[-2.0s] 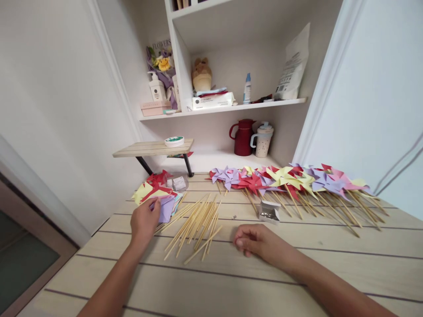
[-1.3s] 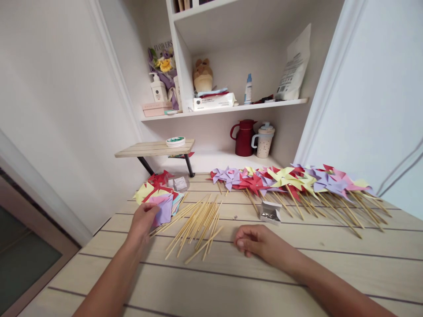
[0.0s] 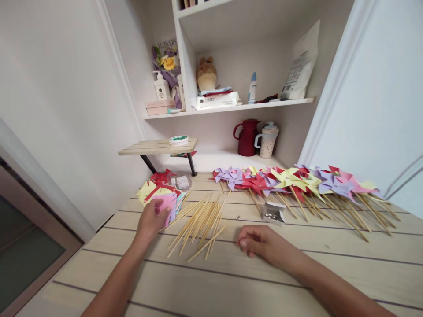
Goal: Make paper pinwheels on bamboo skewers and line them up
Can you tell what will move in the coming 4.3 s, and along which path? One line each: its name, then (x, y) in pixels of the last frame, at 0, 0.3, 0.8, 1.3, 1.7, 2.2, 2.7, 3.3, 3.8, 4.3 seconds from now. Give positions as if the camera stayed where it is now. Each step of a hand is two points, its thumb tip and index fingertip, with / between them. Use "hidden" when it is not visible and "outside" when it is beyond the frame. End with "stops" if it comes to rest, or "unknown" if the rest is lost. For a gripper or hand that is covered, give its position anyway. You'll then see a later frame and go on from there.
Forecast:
pink paper square: (165, 204) (165, 205) (155, 198) (235, 209) (249, 215) (250, 213) (248, 213) (247, 213) (246, 216) (236, 216)
purple paper square: hidden hidden hidden hidden hidden hidden hidden (231, 212) (227, 219) (221, 210)
left hand: (169, 207)/(164, 204) (173, 213)/(166, 205) (154, 198)/(156, 197) (236, 237)/(247, 231) (243, 230)/(251, 218) (225, 208)/(221, 197) (241, 224)/(243, 222) (247, 229)/(242, 217) (242, 221)/(239, 220) (230, 215)/(227, 214)
right hand: (237, 243)/(242, 250) (236, 243)/(242, 251) (237, 239)/(242, 246) (254, 217)/(235, 221) (258, 211)/(251, 212) (258, 209)/(252, 208) (257, 208)/(253, 210) (253, 211)/(249, 209) (253, 212)/(248, 215) (247, 227)/(244, 206)

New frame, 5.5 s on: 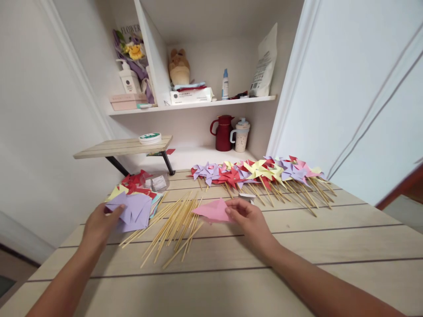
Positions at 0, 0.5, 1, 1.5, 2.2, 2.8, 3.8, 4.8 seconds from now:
pink paper square: (214, 210) (221, 204) (216, 209) (209, 212) (209, 213) (209, 209) (212, 211) (226, 230)
left hand: (126, 205)/(119, 210) (234, 235)/(237, 256) (203, 209)/(216, 201) (203, 209)/(203, 191) (196, 203)/(202, 196) (210, 210)/(211, 196) (219, 216)/(221, 208) (217, 228)/(225, 222)
right hand: (226, 209)/(224, 207) (234, 199)/(233, 196) (241, 210)/(231, 212) (233, 216)/(224, 221) (225, 223)/(217, 224) (226, 218)/(220, 219) (224, 218)/(226, 223) (227, 219)/(225, 221)

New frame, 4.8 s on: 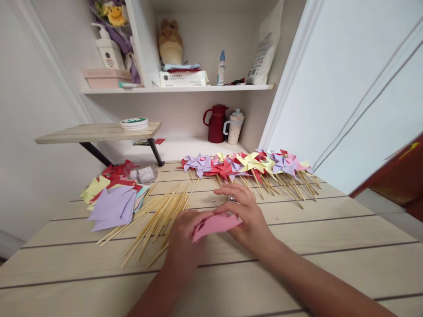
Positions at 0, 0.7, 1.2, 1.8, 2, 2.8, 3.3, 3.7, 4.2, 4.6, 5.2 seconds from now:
pink paper square: (217, 225) (214, 201) (205, 203) (213, 208) (214, 208) (211, 209) (202, 208) (200, 205) (202, 202) stops
left hand: (207, 223)/(216, 217) (211, 212)/(213, 206) (199, 206)/(202, 210) (209, 213)/(207, 220) (208, 213)/(204, 227) (208, 211)/(212, 216) (200, 207)/(199, 216) (196, 204)/(198, 213) (201, 207)/(202, 218) stops
right hand: (218, 214)/(216, 216) (218, 207)/(215, 205) (220, 206)/(219, 198) (215, 215)/(213, 210) (214, 214)/(212, 212) (214, 213)/(210, 215) (219, 206)/(216, 188) (211, 227)/(201, 217) (210, 219)/(211, 217) (211, 215)/(214, 216) (210, 213)/(216, 223)

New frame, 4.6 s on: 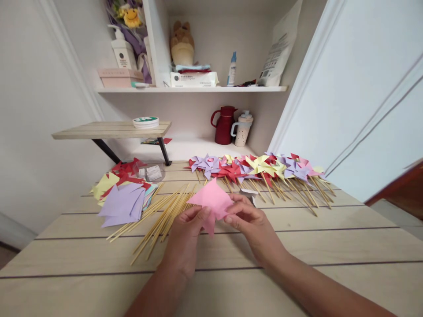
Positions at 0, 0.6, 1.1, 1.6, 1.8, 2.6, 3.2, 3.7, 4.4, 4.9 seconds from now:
pink paper square: (212, 203) (213, 203) (216, 207) (221, 215) (230, 222) (228, 211) (224, 219) (224, 219) (229, 192) (238, 210)
left hand: (213, 206)/(212, 218) (214, 209)/(213, 219) (217, 210)/(211, 224) (212, 215)/(220, 217) (222, 220)/(231, 225) (230, 217)/(225, 214) (220, 215)/(216, 224) (222, 213)/(218, 222) (228, 183)/(224, 183) (236, 203)/(230, 204)
right hand: (223, 217)/(226, 218) (222, 215)/(227, 225) (220, 219)/(230, 231) (221, 225)/(223, 194) (223, 222)/(220, 217) (225, 216)/(222, 213) (228, 210)/(227, 215) (227, 210)/(227, 214) (233, 161)/(226, 174) (245, 190)/(238, 195)

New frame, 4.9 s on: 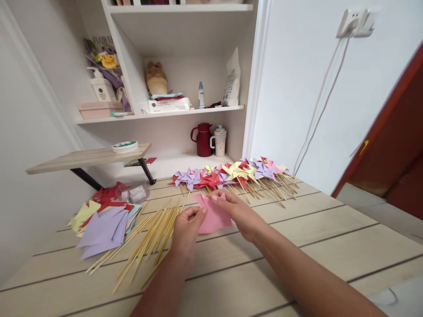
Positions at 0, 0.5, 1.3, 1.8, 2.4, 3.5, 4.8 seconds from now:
pink paper square: (211, 214) (213, 215) (211, 215) (211, 215) (207, 212) (207, 209) (190, 206)
left hand: (209, 208)/(207, 211) (212, 209)/(209, 212) (212, 212)/(210, 213) (212, 211)/(210, 214) (201, 206)/(200, 210) (200, 202)/(205, 204) (189, 202)/(185, 203)
right hand: (212, 195)/(210, 201) (211, 198)/(220, 208) (213, 201)/(222, 211) (214, 201)/(222, 211) (211, 204)/(213, 211) (210, 207)/(222, 217) (204, 212)/(202, 199)

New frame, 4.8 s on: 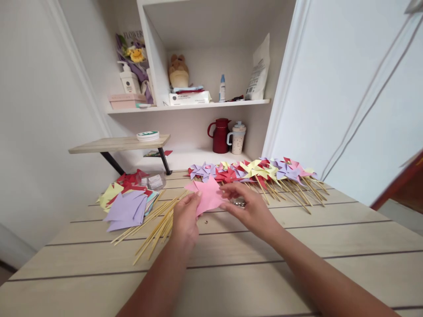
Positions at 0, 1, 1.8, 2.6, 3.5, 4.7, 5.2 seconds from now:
pink paper square: (207, 195) (215, 200) (209, 196) (210, 194) (208, 195) (209, 193) (211, 192)
left hand: (206, 192)/(202, 193) (218, 197)/(214, 199) (209, 193)/(206, 196) (205, 192)/(207, 190) (207, 193)/(206, 192) (209, 192)/(207, 195) (213, 193)/(209, 197)
right hand: (222, 204)/(220, 190) (222, 203)/(221, 207) (215, 209)/(210, 204) (216, 210)/(211, 208) (214, 210)/(208, 209) (217, 201)/(219, 207) (219, 198)/(222, 205)

